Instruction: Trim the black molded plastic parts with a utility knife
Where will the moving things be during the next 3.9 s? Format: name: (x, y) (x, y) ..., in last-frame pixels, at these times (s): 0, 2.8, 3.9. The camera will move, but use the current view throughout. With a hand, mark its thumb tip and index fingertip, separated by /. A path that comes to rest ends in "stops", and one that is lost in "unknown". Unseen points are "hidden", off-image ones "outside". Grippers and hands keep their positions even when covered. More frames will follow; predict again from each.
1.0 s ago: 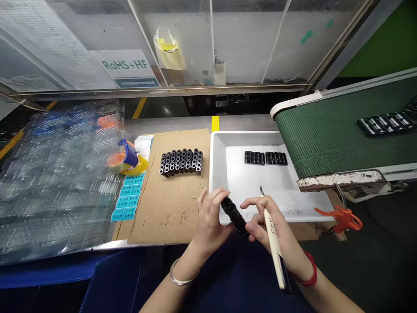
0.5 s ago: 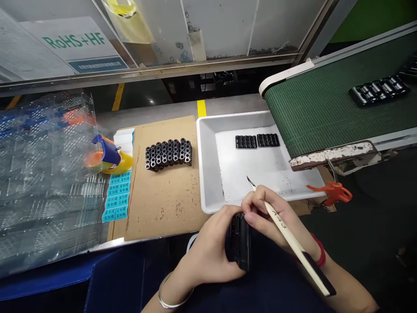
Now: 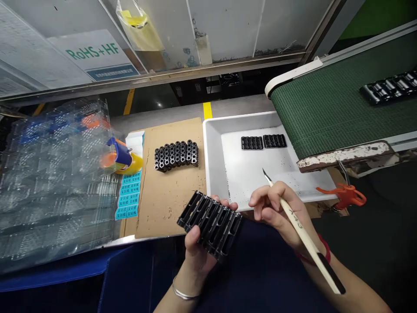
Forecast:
cream utility knife: (305, 237) (328, 232) (294, 274)
black molded plastic part: (210, 224) (232, 243) (227, 240)
left hand: (194, 223)/(215, 201) (247, 249)/(233, 225) (242, 247)/(232, 214)
right hand: (258, 210)/(275, 215) (286, 227)/(286, 234) (259, 247)/(254, 261)

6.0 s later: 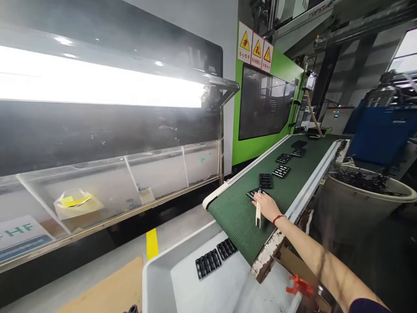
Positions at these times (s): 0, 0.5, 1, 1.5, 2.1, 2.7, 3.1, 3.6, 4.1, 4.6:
cream utility knife: (258, 211) outside outside outside outside outside outside outside outside outside
black molded plastic part: (255, 195) outside hidden hidden hidden hidden hidden hidden hidden hidden
right hand: (250, 198)/(251, 196) outside outside outside outside outside outside outside outside outside

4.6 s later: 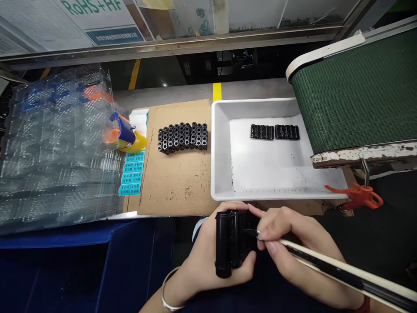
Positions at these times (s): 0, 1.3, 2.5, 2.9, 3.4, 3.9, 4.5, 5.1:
cream utility knife: (332, 268) (278, 198) (294, 174) (380, 141) (411, 66) (275, 190) (314, 260) (356, 257)
black molded plastic part: (235, 241) (220, 212) (205, 145) (203, 143) (200, 141) (196, 137) stops
black molded plastic part: outside outside outside outside outside (233, 160) (241, 229) (249, 251)
row of black molded plastic parts: (180, 137) (180, 137) (172, 135) (171, 136) (169, 137) stops
left hand: (255, 251)/(252, 211) (229, 206)/(220, 187) (212, 130)/(208, 125) unknown
right hand: (265, 240)/(271, 250) (250, 199)/(253, 203) (266, 162)/(266, 171) (374, 97)/(355, 106) outside (248, 200)/(259, 187) (252, 213)/(276, 213) (284, 228)/(285, 225)

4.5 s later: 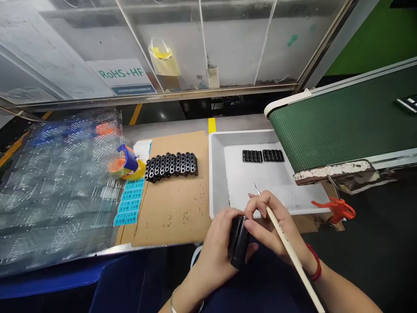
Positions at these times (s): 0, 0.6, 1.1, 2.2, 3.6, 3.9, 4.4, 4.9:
cream utility knife: (290, 250) (313, 241) (314, 247) (313, 226) (299, 239) (310, 226) (301, 236) (310, 231)
black molded plastic part: (238, 241) (247, 259) (249, 265) (227, 224) (236, 238) (230, 228) (245, 223) (221, 210)
left hand: (252, 243)/(244, 218) (275, 278)/(258, 233) (267, 275)/(260, 238) (210, 227)/(229, 205) (215, 232)/(244, 223) (215, 228)/(231, 209) (241, 243)/(234, 208) (203, 208)/(232, 202)
right hand: (244, 221)/(262, 220) (269, 231)/(268, 227) (270, 234)/(274, 241) (285, 212)/(286, 215) (268, 226)/(270, 230) (282, 213)/(280, 216) (256, 212)/(265, 211) (280, 207)/(264, 214)

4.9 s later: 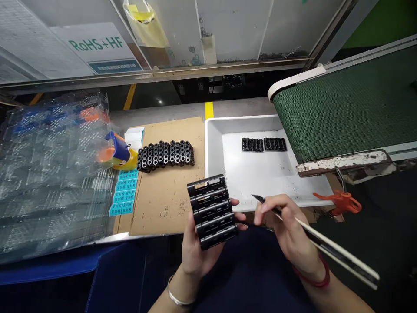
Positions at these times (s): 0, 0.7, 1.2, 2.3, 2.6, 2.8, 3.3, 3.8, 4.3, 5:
cream utility knife: (319, 241) (283, 215) (280, 214) (285, 259) (279, 267) (278, 267) (290, 262) (299, 252) (301, 251) (292, 245)
black molded plastic part: (212, 211) (228, 223) (232, 226) (220, 220) (219, 220) (219, 221) (218, 222) (219, 221) (219, 216) (218, 209)
left hand: (192, 207)/(227, 200) (211, 206)/(250, 221) (217, 206)/(259, 230) (198, 225)/(236, 219) unknown
right hand: (283, 208)/(263, 215) (256, 211)/(261, 228) (251, 212)/(259, 232) (264, 248)/(257, 243) (257, 255)/(248, 248) (257, 259)/(248, 252) (257, 242)/(252, 246) (256, 230)/(254, 241) (253, 228)/(252, 237) (251, 223)/(248, 228)

